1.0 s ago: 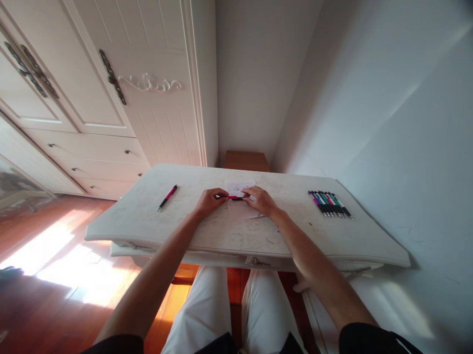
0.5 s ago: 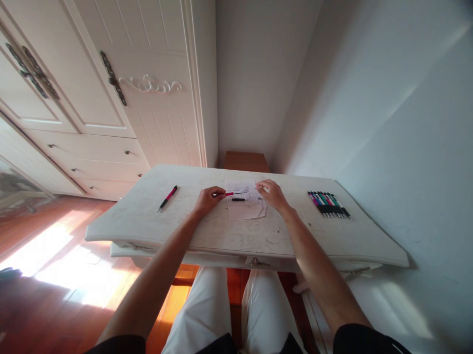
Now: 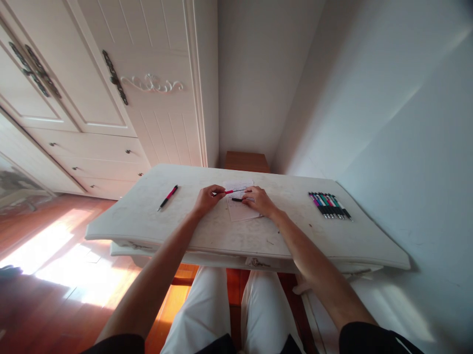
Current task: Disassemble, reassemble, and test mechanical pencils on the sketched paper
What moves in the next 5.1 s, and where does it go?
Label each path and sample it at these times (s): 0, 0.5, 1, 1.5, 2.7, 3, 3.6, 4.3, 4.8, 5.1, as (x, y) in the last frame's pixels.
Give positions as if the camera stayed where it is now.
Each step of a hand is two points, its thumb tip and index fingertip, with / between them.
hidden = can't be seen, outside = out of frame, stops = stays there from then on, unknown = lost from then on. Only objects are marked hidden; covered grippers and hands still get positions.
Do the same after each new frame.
pink mechanical pencil: (227, 192) (226, 190) (227, 191) (228, 192) (231, 191) (231, 190) (233, 192) stops
black pencil grip section: (237, 200) (254, 186) (251, 186) (249, 189) (241, 190) stops
right hand: (243, 201)/(242, 200) (259, 185)/(258, 185) (257, 186)/(257, 185) (254, 188)/(254, 187) (246, 189)/(246, 191) (246, 187)/(246, 189) (247, 186)/(247, 192) (251, 184)/(250, 190) (247, 188)/(247, 188) (248, 188)/(247, 191)

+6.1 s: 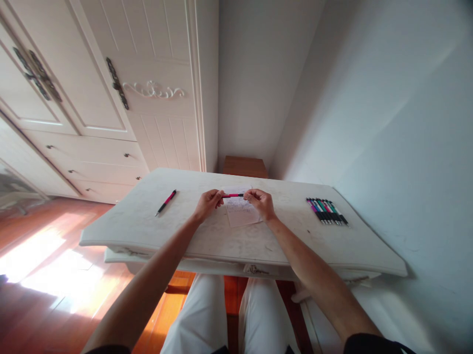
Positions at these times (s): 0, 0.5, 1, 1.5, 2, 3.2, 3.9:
left hand: (224, 191)/(225, 198) (222, 189)/(226, 197) (224, 191)/(225, 190) (229, 198)/(223, 187) (229, 198)/(225, 191) (227, 195)/(226, 194) (228, 195)/(227, 199)

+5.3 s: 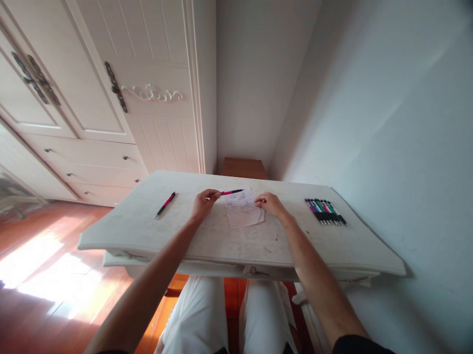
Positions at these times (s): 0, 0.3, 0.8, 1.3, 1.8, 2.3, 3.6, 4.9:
left hand: (220, 193)/(220, 195) (219, 191)/(220, 194) (219, 190)/(220, 196) (220, 191)/(221, 197) (221, 192)/(222, 194) (222, 192)/(222, 193) (222, 192)/(219, 184) (221, 191)/(223, 198)
right hand: (257, 204)/(255, 204) (253, 197)/(251, 198) (247, 197)/(248, 195) (245, 201)/(245, 198) (244, 201)/(244, 199) (244, 200)/(244, 198) (248, 195)/(247, 199) (247, 195)/(247, 200)

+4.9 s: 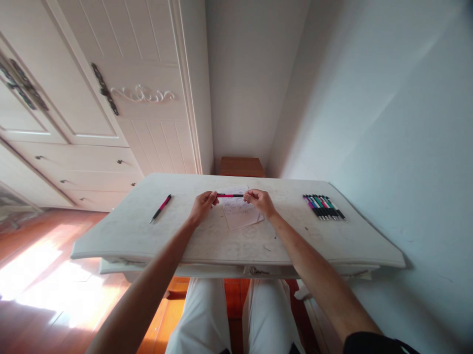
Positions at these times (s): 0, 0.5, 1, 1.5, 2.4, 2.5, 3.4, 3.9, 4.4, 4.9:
pink mechanical pencil: (229, 196) (229, 195) (230, 194) (230, 197) (233, 197) (233, 197) (231, 196) (231, 204) (231, 213) (233, 214)
black pencil grip section: (238, 196) (238, 195) (239, 194) (239, 197) (242, 196) (241, 196) (240, 197) (239, 209) (239, 221) (242, 223)
left hand: (217, 192)/(220, 199) (215, 190)/(218, 198) (217, 192)/(217, 189) (218, 194)/(221, 196) (221, 198)/(222, 194) (220, 198)/(222, 195) (219, 193)/(220, 190) (218, 192)/(221, 197) (222, 195)/(222, 205) (228, 199)/(227, 207)
right hand: (244, 195)/(245, 199) (244, 195)/(244, 199) (245, 194)/(245, 199) (245, 195)/(245, 201) (247, 191)/(249, 201) (248, 191)/(250, 201) (245, 190)/(246, 200) (245, 190)/(242, 197) (235, 201)/(234, 200) (228, 210)/(225, 201)

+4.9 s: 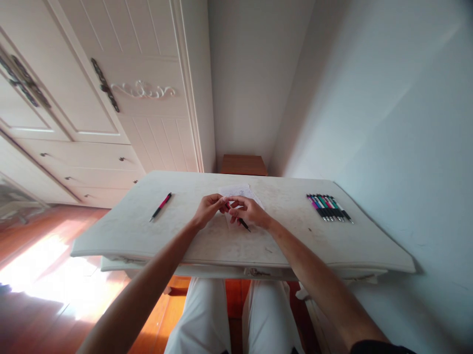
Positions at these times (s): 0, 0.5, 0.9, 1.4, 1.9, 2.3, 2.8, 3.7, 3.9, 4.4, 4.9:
pink mechanical pencil: (234, 213) (244, 204) (251, 201) (252, 201) (262, 195) (264, 195) (265, 193) (260, 195) (260, 196) (273, 189) (268, 190)
black pencil grip section: (243, 223) (248, 219) (247, 215) (247, 213) (253, 204) (255, 201) (255, 200) (252, 204) (252, 204) (261, 197) (257, 198)
left hand: (228, 198)/(227, 207) (221, 192)/(229, 200) (222, 192)/(229, 202) (223, 193)/(230, 202) (226, 194)/(230, 203) (226, 194)/(229, 203) (227, 195)/(230, 204) (228, 196)/(230, 205) (227, 195)/(230, 204) (226, 200)/(228, 200) (229, 209)/(232, 206)
right hand: (229, 210)/(225, 200) (243, 191)/(236, 197) (255, 184)/(252, 194) (258, 186)/(252, 191) (270, 183)/(264, 187) (277, 184)/(270, 186) (277, 182)/(270, 185) (270, 182)/(269, 187) (271, 182)/(269, 187) (285, 178)/(280, 184) (280, 177)/(277, 184)

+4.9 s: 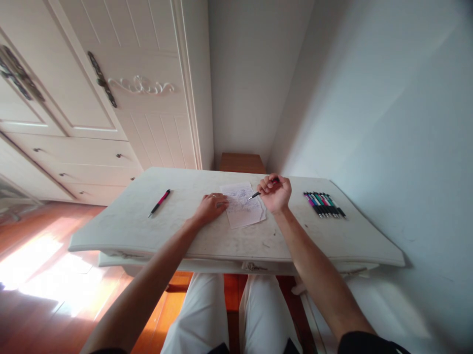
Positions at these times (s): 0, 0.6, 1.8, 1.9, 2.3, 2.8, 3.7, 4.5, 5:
pink mechanical pencil: (266, 187) (251, 197) (262, 194) (263, 194) (265, 193) (248, 197) (250, 198) (259, 197) (264, 195)
black pencil grip section: (256, 195) (246, 206) (259, 204) (260, 203) (261, 203) (243, 206) (246, 209) (257, 208) (263, 206)
right hand: (278, 174)/(275, 180) (246, 188)/(250, 189) (249, 185)/(256, 188) (251, 184)/(257, 187) (254, 182)/(260, 186) (250, 183)/(245, 192) (256, 178)/(246, 192) (260, 176)/(252, 190) (264, 174)/(257, 188)

